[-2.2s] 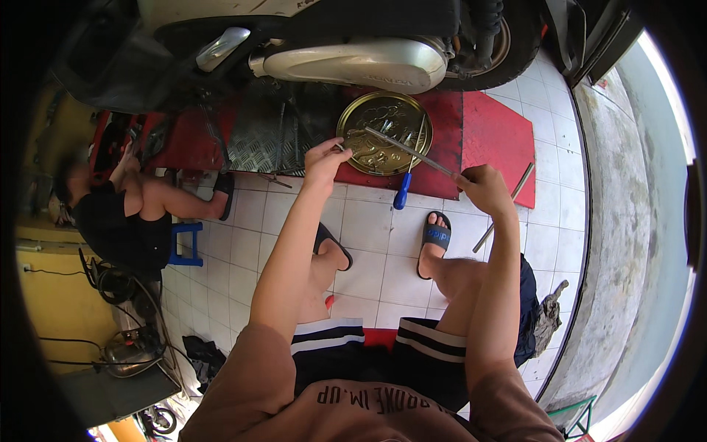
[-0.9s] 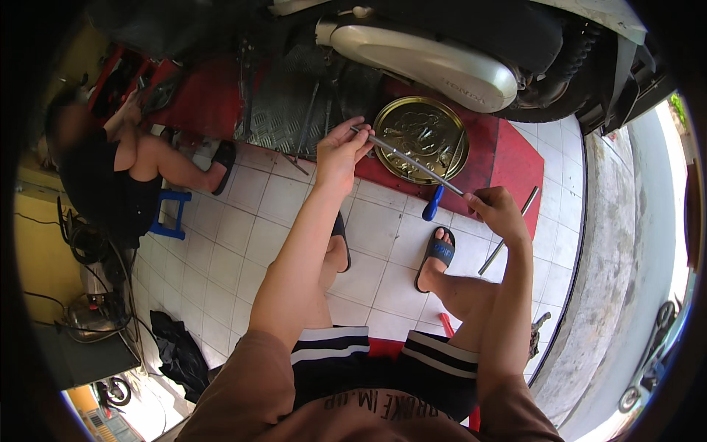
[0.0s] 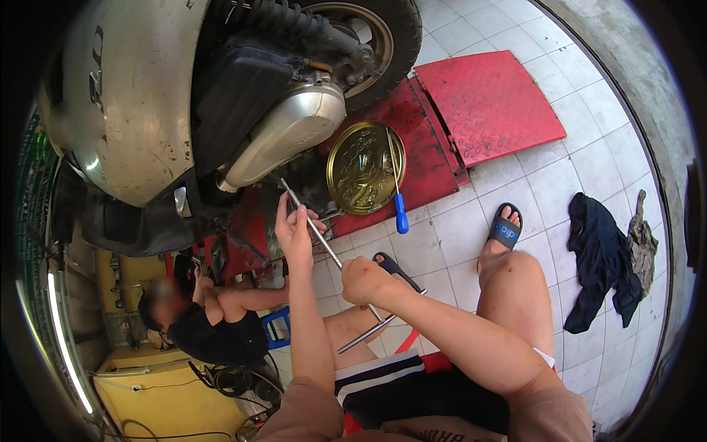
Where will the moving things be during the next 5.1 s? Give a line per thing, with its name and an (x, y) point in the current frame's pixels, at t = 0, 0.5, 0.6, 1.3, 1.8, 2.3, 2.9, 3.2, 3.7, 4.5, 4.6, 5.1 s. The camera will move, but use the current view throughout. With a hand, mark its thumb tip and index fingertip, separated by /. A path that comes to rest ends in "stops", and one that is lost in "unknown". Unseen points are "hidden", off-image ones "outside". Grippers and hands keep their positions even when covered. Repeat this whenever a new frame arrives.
chrome T-handle socket wrench: (335, 259) (355, 197) (354, 193) (347, 193) (352, 189) (353, 174) (328, 193) (319, 195) (306, 207) (324, 204) (324, 197) (307, 207)
small metal bolt: (283, 181) (325, 83) (322, 84) (318, 88) hidden hidden hidden hidden hidden hidden hidden hidden
left hand: (302, 206)/(290, 195) (342, 116)/(329, 100) (338, 116)/(326, 102) (328, 114)/(321, 104) (320, 110)/(325, 103) (391, 283)/(375, 263) (427, 318)/(380, 266) (364, 307)/(341, 258) (359, 336)/(342, 272) (387, 295)/(377, 261) (360, 279)/(350, 258) (349, 308)/(329, 267)
right hand: (351, 289)/(353, 280) (359, 235)/(369, 247) (360, 231)/(370, 243) (354, 232)/(367, 234) (355, 208)/(371, 224) (349, 182)/(363, 210) (347, 263)/(359, 260) (332, 247)/(344, 248) (325, 225)/(334, 227) (329, 249)/(346, 250) (329, 247)/(343, 246) (330, 226)/(340, 231)

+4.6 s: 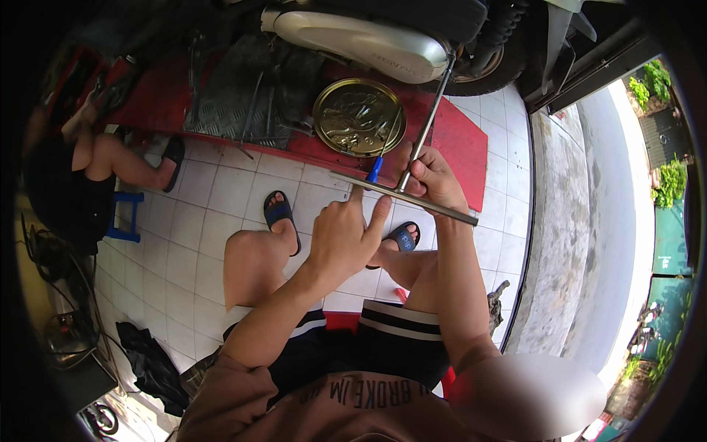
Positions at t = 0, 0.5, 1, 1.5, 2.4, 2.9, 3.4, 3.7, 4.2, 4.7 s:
chrome T-handle socket wrench: (426, 126) (422, 122) (429, 122) (431, 124) (436, 124) (434, 128) (431, 131) (432, 132) (433, 136) (458, 153)
left hand: (387, 206)/(362, 181) (415, 225)/(401, 179) (405, 223)/(391, 179) (414, 240)/(403, 190) (421, 214)/(431, 200) (422, 201)/(424, 172) (420, 197)/(423, 178) (422, 201)/(424, 184) (421, 203)/(420, 194) (407, 227)/(420, 202)
right hand: (416, 164)/(399, 169) (409, 148)/(397, 155) (428, 136)/(414, 144) (435, 128)/(419, 132) (443, 123)/(427, 125) (440, 123)/(423, 126) (437, 125)/(426, 135) (433, 133)/(424, 146) (433, 144)/(421, 150) (460, 146)/(453, 166)

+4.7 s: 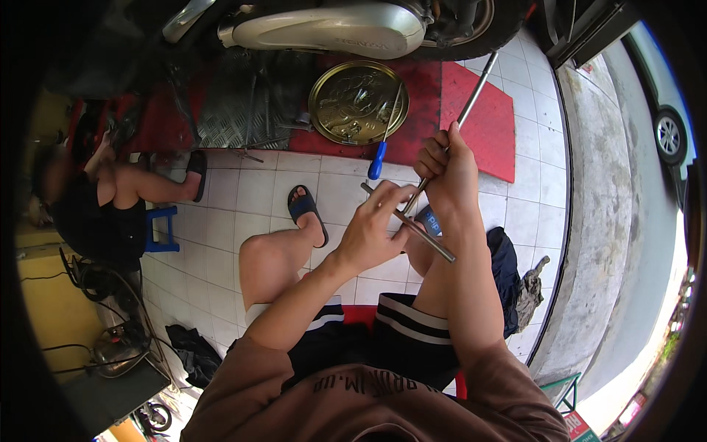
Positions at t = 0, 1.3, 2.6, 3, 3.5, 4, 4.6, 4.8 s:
chrome T-handle socket wrench: (454, 130) (445, 122) (384, 143) (382, 140) (358, 146) (313, 194) (376, 146) (379, 142)
small metal bolt: hidden (325, 139) (290, 118) (290, 119) (273, 119) (325, 102) (402, 61) (402, 59)
left hand: (406, 221)/(414, 194) (326, 140)/(335, 141) (293, 116)/(298, 113) (297, 117)/(304, 112) (277, 115)/(281, 110) (319, 111)/(320, 104) (390, 73)/(387, 61) (393, 72)/(389, 60)
right hand: (456, 121)/(449, 147) (446, 134)/(444, 144) (411, 155)/(434, 162) (418, 154)/(436, 161) (388, 160)/(402, 163) (308, 221)/(311, 228) (378, 176)/(373, 175) (381, 166)/(381, 168)

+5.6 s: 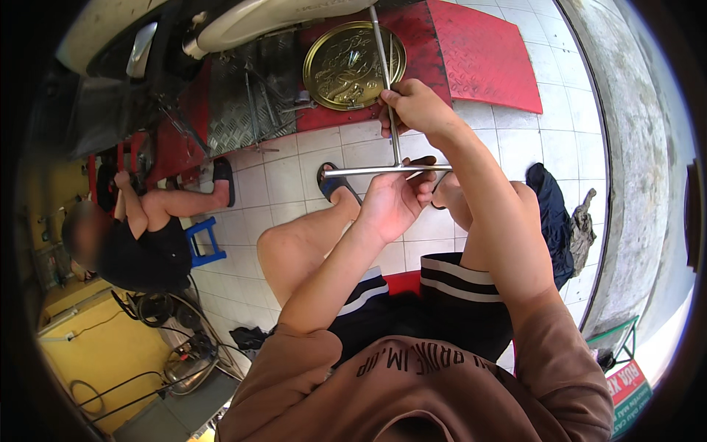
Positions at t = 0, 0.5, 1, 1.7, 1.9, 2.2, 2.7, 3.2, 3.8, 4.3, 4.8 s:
chrome T-handle socket wrench: (387, 86) (376, 89) (346, 93) (353, 87) (350, 87) (353, 85) (353, 84) (362, 90) (362, 80) (366, 68) (369, 70)
left hand: (407, 162)/(432, 165) (363, 157)/(368, 151) (422, 206)/(416, 194) (392, 204)/(374, 200) (408, 216)/(394, 211) (396, 198)/(380, 178) (381, 165)/(379, 151) (405, 190)/(399, 166) (377, 168)/(326, 141) (403, 157)/(362, 117) (406, 175)/(363, 127)
right hand: (384, 90)/(379, 105) (371, 157)/(381, 153) (343, 139)/(348, 142) (357, 110)/(356, 115) (361, 103)/(359, 109) (363, 92)/(362, 99) (363, 99)/(362, 105) (358, 121)/(360, 124) (354, 105)/(366, 115) (351, 101)/(365, 115) (355, 96)/(363, 111)

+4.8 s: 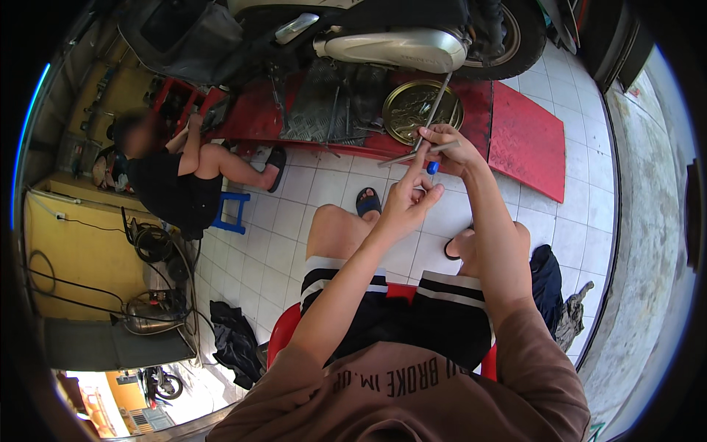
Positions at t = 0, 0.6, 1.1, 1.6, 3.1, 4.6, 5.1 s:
chrome T-handle socket wrench: (433, 112) (432, 109) (431, 118) (436, 115) (435, 123) (473, 112) (453, 128)
left hand: (435, 184)/(417, 145) (425, 191)/(408, 162) (443, 188)/(420, 161) (435, 185)/(422, 164) (397, 181)/(388, 178) (448, 172)/(458, 177) (443, 178)/(449, 184)
right hand: (418, 127)/(420, 139) (420, 126)/(417, 136) (426, 125)/(423, 134) (428, 123)/(424, 132) (438, 124)/(438, 133) (471, 112)/(477, 125) (454, 119)/(455, 136)

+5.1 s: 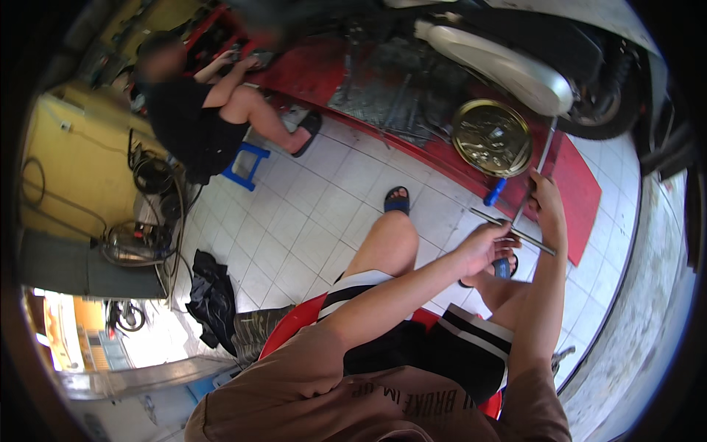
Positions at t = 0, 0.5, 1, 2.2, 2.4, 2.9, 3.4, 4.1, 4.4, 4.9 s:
chrome T-handle socket wrench: (536, 177) (529, 174) (525, 170) (506, 209) (580, 273) (542, 387) (536, 387) (533, 380) (523, 396) (493, 430)
left hand: (509, 223)/(512, 231) (497, 223)/(504, 230) (494, 216)/(502, 224) (311, 242)/(308, 226) (312, 321)/(304, 291) (315, 328)/(315, 327) (316, 328)/(315, 328) (307, 326)/(296, 308) (304, 328)/(297, 302) (296, 339)/(290, 315)
right hand: (537, 167)/(532, 185) (521, 168)/(515, 185) (518, 163)/(511, 180) (506, 225)/(502, 227) (571, 292)/(574, 294) (522, 397)/(528, 412) (508, 402)/(513, 416) (515, 390)/(516, 404) (510, 398)/(507, 416) (493, 420)/(488, 432)

